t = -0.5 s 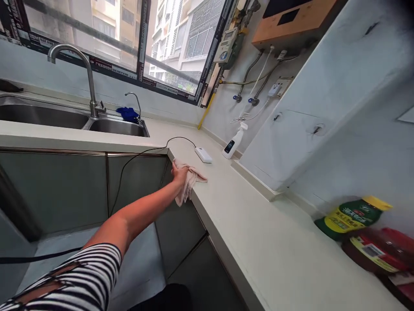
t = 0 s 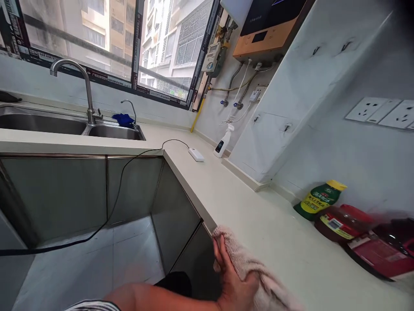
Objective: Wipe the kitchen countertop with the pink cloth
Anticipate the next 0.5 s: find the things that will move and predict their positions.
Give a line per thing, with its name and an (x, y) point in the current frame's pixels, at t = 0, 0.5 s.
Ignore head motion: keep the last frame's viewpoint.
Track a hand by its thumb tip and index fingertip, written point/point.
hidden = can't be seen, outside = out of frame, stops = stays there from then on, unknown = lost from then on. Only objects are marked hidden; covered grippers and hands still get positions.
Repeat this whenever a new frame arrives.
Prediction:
left hand: (249, 271)/(218, 234) (225, 263)/(222, 237)

